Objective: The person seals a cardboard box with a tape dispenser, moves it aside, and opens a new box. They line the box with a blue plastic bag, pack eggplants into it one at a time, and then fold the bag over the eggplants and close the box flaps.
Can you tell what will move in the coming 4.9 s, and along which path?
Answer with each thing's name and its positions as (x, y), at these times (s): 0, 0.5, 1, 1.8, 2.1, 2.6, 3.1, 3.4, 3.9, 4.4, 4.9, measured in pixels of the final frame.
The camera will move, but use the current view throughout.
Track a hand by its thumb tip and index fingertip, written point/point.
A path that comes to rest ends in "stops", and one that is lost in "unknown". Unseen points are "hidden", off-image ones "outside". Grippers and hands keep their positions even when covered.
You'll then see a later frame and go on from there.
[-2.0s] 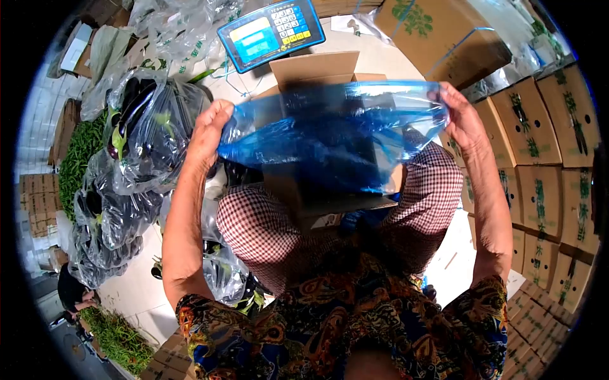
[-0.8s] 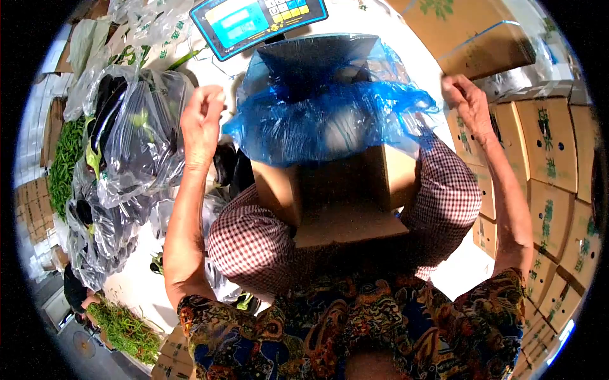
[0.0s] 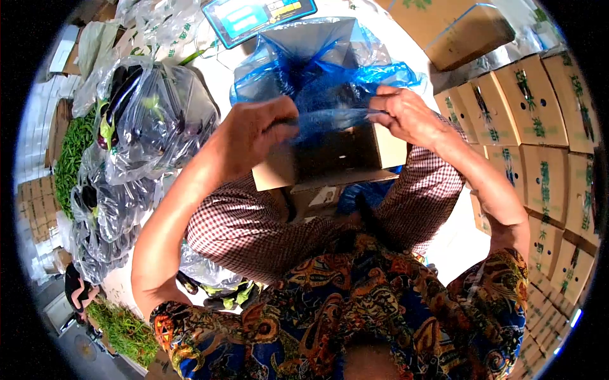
blue plastic bag: (322, 81) (327, 118) (318, 120) (272, 127) (262, 119) stops
clear plastic bag with green print: (205, 266) (205, 266) (205, 266) (205, 266) (205, 266) (205, 266) (205, 266) (197, 240) (201, 236) stops
left hand: (288, 134)/(286, 127) (284, 229)/(287, 221) (230, 151)/(229, 140) (265, 175)/(270, 170) (249, 169)/(250, 162) (237, 246)/(214, 241) (223, 243)/(202, 240) (251, 184)/(246, 178) (218, 234)/(212, 231) (237, 235)/(221, 227) (228, 237)/(210, 229)
right hand: (379, 118)/(377, 111) (394, 194)/(389, 196) (407, 211)/(414, 222) (342, 138)/(345, 129) (343, 126)/(342, 121) (352, 125)/(352, 118) (351, 113)/(345, 109) (340, 108)/(327, 107) (260, 144)/(258, 143) (267, 150)/(268, 149) (271, 154)/(266, 152)

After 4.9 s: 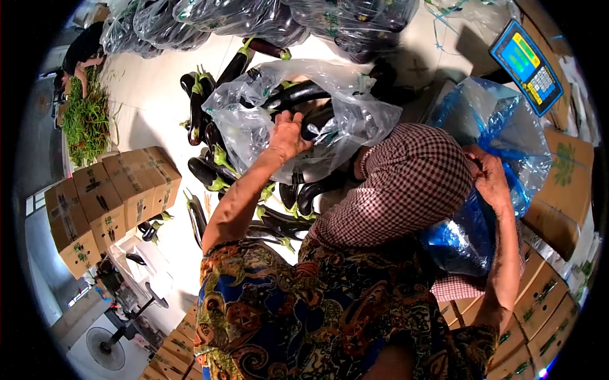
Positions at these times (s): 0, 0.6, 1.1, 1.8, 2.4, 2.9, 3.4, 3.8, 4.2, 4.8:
thick glossy eggplant: (309, 119) (271, 74) (430, 48) (580, 192) (497, 194) (467, 159) hidden hidden hidden hidden
long scarred eggplant: hidden hidden hidden hidden hidden hidden hidden hidden (285, 91) (219, 67)
left hand: (308, 141)/(300, 116) (265, 121)/(230, 89) (339, 38)/(416, 69) (551, 237)/(555, 202) (488, 103)/(491, 105) (400, 130)/(407, 121) (292, 95)/(289, 80) (307, 99)/(307, 78) (313, 113)/(324, 90) (235, 81)/(216, 65)
right hand: (469, 161)/(464, 153) (485, 152)/(480, 144) (503, 157)/(497, 129) (583, 210)/(583, 175) (514, 181)/(513, 172) (462, 148)/(485, 146) (457, 172)/(463, 159) (485, 156)/(484, 150) (377, 100)/(351, 75) (398, 103)/(392, 97)

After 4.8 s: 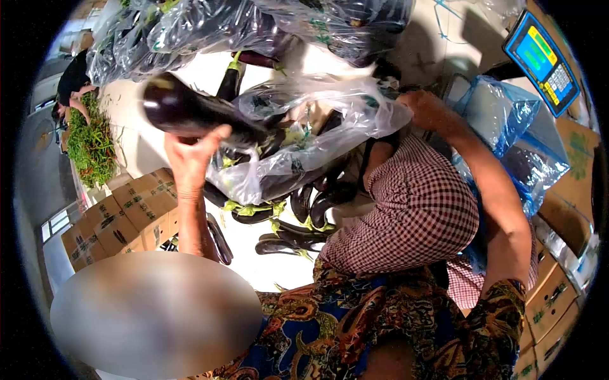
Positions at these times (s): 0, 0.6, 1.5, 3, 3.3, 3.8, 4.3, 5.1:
clear plastic bag with green print: (304, 133) (462, 215) (462, 215) (462, 215) (462, 215) (462, 215) (303, 168) (302, 161)
long scarred eggplant: (205, 114) (562, 115) (545, 294) (358, 346) hidden hidden hidden hidden
right hand: (405, 112)/(399, 106) (558, 215)/(532, 139) (520, 323)/(533, 300) (352, 337)/(347, 351) (368, 347)/(363, 353) (534, 303)/(539, 290) (436, 145)/(425, 129) (416, 132)/(406, 120)

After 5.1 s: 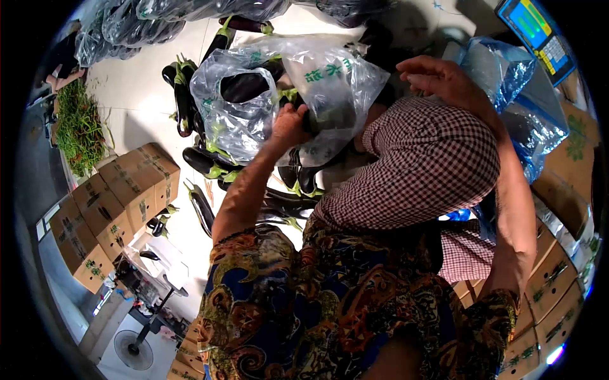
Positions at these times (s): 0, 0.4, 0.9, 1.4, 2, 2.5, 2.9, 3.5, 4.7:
clear plastic bag with green print: (285, 100) (285, 100) (285, 100) hidden hidden hidden hidden (281, 93) (306, 110)
long eggplant with large green stem: (304, 116) (193, 81) outside (545, 283) (408, 303) (394, 279) (398, 279) hidden hidden
left hand: (305, 130)/(303, 107) (226, 103)/(216, 95) (152, 22)/(137, 10) (517, 297)/(527, 321) (531, 248)/(529, 230) (515, 213)/(518, 198) (525, 180)/(527, 161) (319, 141)/(323, 138) (204, 76)/(195, 61)
right hand: (410, 77)/(398, 67) (417, 74)/(408, 62) (423, 75)/(408, 53) (557, 300)/(562, 279) (407, 305)/(407, 301) (380, 271)/(388, 288) (383, 276)/(392, 285) (487, 277)/(489, 268) (547, 255)/(550, 243)

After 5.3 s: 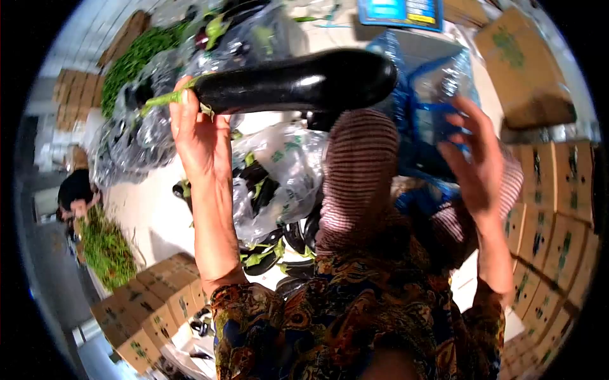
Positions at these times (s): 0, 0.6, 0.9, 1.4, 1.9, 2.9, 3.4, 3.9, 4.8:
clear plastic bag with green print: (274, 179) (274, 179) (274, 179) (274, 179) (270, 176) (261, 172) (233, 166) (364, 144) (364, 144)
smooth dark eggplant: (290, 84) (459, 117) (459, 99) (439, 107) (409, 110) hidden hidden hidden hidden
left hand: (185, 91)/(189, 76) (436, 185)/(434, 136) (466, 133)/(450, 104) (436, 118)/(434, 110) (433, 132)/(425, 115) (266, 183)/(264, 179) (294, 173)/(291, 170) (298, 169)/(289, 159) (242, 170)/(228, 164)
right hand: (442, 147)/(459, 100) (473, 87)/(459, 85) (484, 91)/(473, 83) (473, 104)/(469, 87) (461, 179)/(459, 173) (436, 153)/(428, 143) (380, 133)/(374, 125) (385, 132)/(371, 127) (383, 133)/(377, 127)

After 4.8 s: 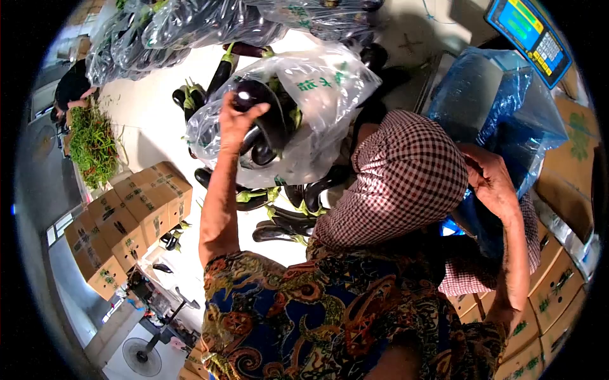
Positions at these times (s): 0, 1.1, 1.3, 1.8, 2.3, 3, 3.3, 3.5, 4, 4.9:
large purple eggplant: (262, 112) (522, 98) (522, 123) (516, 154) (502, 143) (530, 212) (525, 184) (535, 188) (496, 160) (482, 176)
right hand: (463, 165)/(458, 151) (513, 192)/(517, 183) (495, 219)/(497, 210) (487, 233)/(485, 227) (482, 223)/(481, 216) (580, 188)/(576, 180) (541, 158)/(558, 139) (536, 170)/(567, 144) (504, 149)/(522, 134) (501, 144)/(509, 127)

